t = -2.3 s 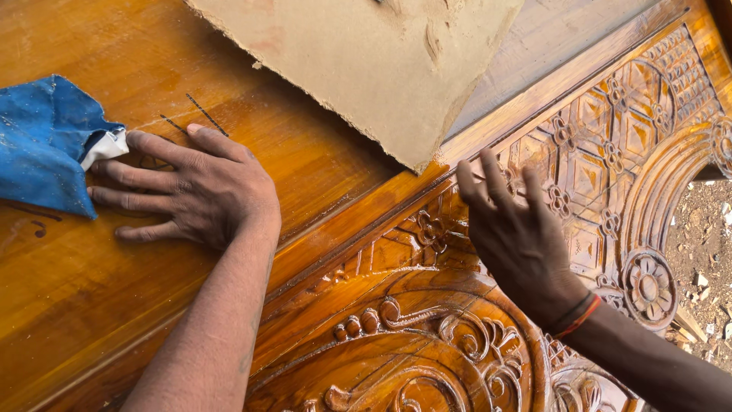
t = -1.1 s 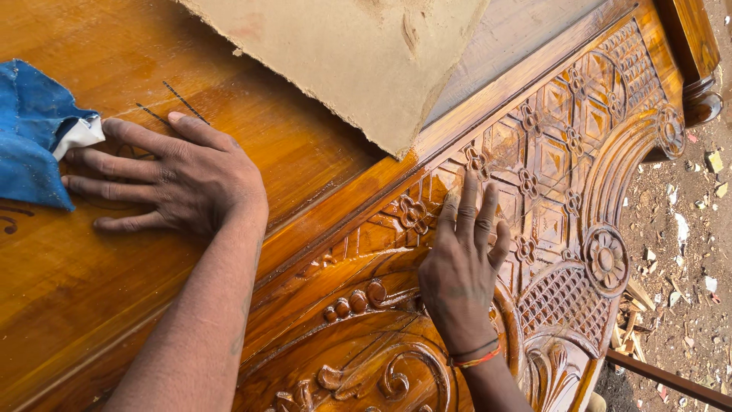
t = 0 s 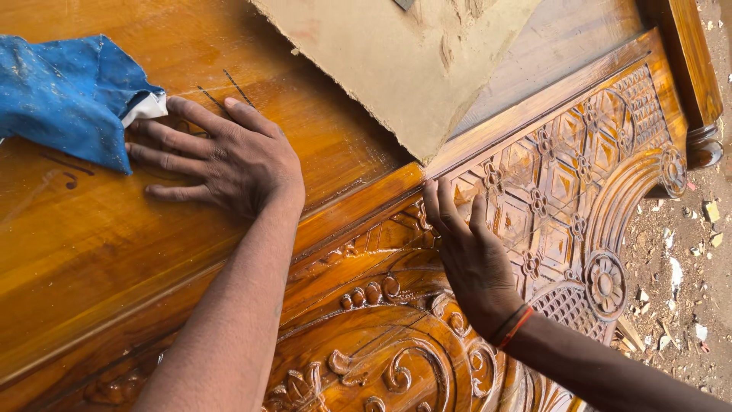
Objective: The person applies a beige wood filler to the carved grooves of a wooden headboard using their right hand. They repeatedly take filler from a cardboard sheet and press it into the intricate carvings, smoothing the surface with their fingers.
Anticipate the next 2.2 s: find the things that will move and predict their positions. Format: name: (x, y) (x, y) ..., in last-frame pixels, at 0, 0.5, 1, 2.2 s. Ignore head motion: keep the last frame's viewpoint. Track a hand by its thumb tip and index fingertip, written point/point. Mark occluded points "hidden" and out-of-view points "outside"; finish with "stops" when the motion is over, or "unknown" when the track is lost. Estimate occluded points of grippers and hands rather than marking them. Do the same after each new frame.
right hand: (457, 245)/(455, 207) (476, 216)/(475, 190) (486, 242)/(477, 208) (496, 226)/(472, 212)

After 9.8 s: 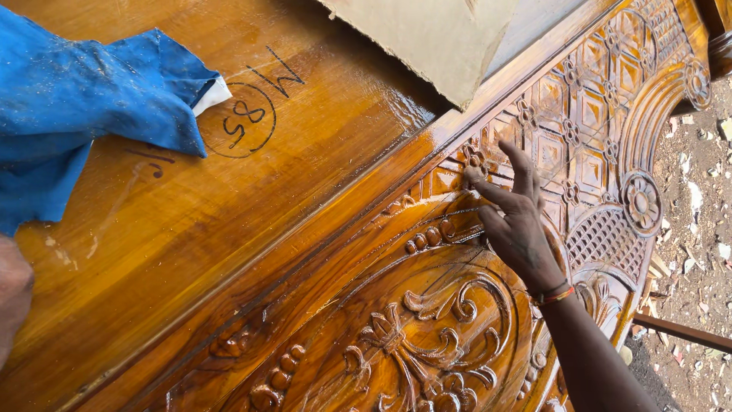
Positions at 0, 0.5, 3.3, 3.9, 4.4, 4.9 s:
right hand: (485, 207)/(469, 176) (480, 211)/(481, 172) (490, 204)/(473, 180) (465, 216)/(461, 208) (446, 217)/(449, 192) (462, 240)/(455, 212)

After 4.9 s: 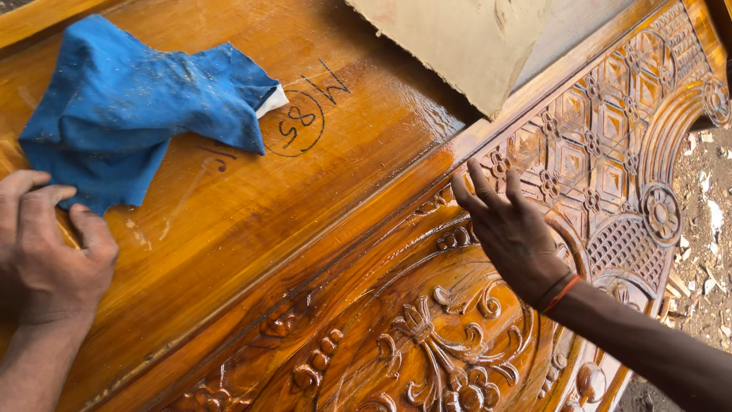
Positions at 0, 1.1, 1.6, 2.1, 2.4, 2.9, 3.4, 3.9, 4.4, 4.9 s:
left hand: (64, 226)/(63, 215) (67, 227)/(63, 217) (62, 221)/(57, 213) (66, 222)/(62, 213) (64, 221)/(57, 212) (64, 229)/(54, 216) (58, 226)/(54, 211) stops
right hand: (484, 228)/(477, 203) (452, 240)/(474, 197) (481, 222)/(484, 186) (467, 251)/(460, 213) (467, 231)/(476, 189) (482, 213)/(482, 218) (469, 235)/(467, 195) (470, 233)/(478, 185) (478, 228)/(472, 204) (474, 237)/(462, 200)

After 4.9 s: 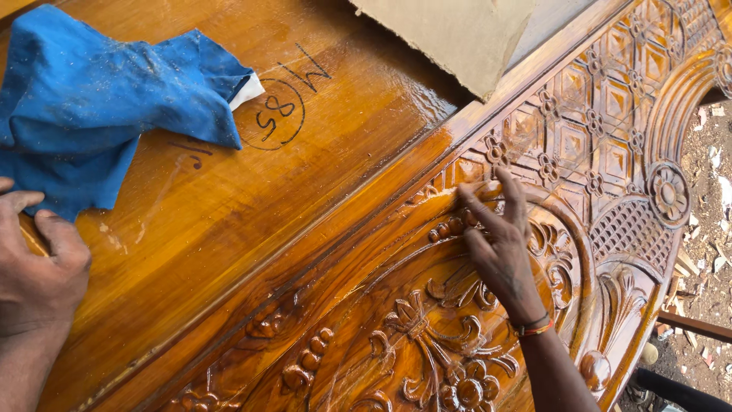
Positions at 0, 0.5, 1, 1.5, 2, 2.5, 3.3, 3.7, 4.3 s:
brown cardboard sheet with wood filler: (457, 34) (457, 34) (457, 34) (457, 34) (457, 34) (457, 34) (560, 27) outside outside
left hand: (42, 226)/(34, 214) (37, 226)/(30, 212) (37, 229)/(31, 215) (35, 215)/(33, 208) (46, 205)/(44, 195) (52, 207)/(47, 193) (223, 196)/(216, 180) (315, 132)/(291, 102) (262, 88)/(252, 64)
right hand: (474, 232)/(461, 193) (468, 228)/(468, 193) (464, 249)/(445, 208) (474, 231)/(464, 202) outside outside (528, 151)/(595, 130) (509, 185)/(550, 141) (548, 165)/(574, 139)

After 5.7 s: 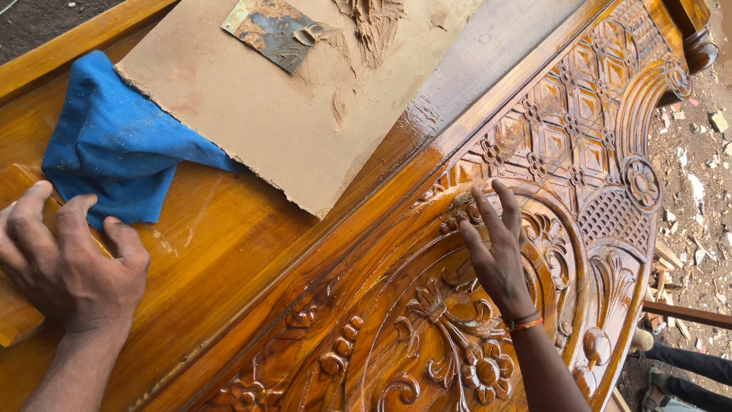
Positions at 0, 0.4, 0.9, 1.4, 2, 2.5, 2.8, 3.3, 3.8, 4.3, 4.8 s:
right hand: (462, 227)/(474, 191) (445, 248)/(452, 207) (463, 239)/(468, 206) (470, 232)/(472, 200) (461, 238)/(464, 204) (430, 245)/(450, 246) (417, 264)/(430, 267) (451, 248)/(454, 205) (441, 256)/(452, 221) (389, 261)/(427, 268) (429, 250)/(436, 219)

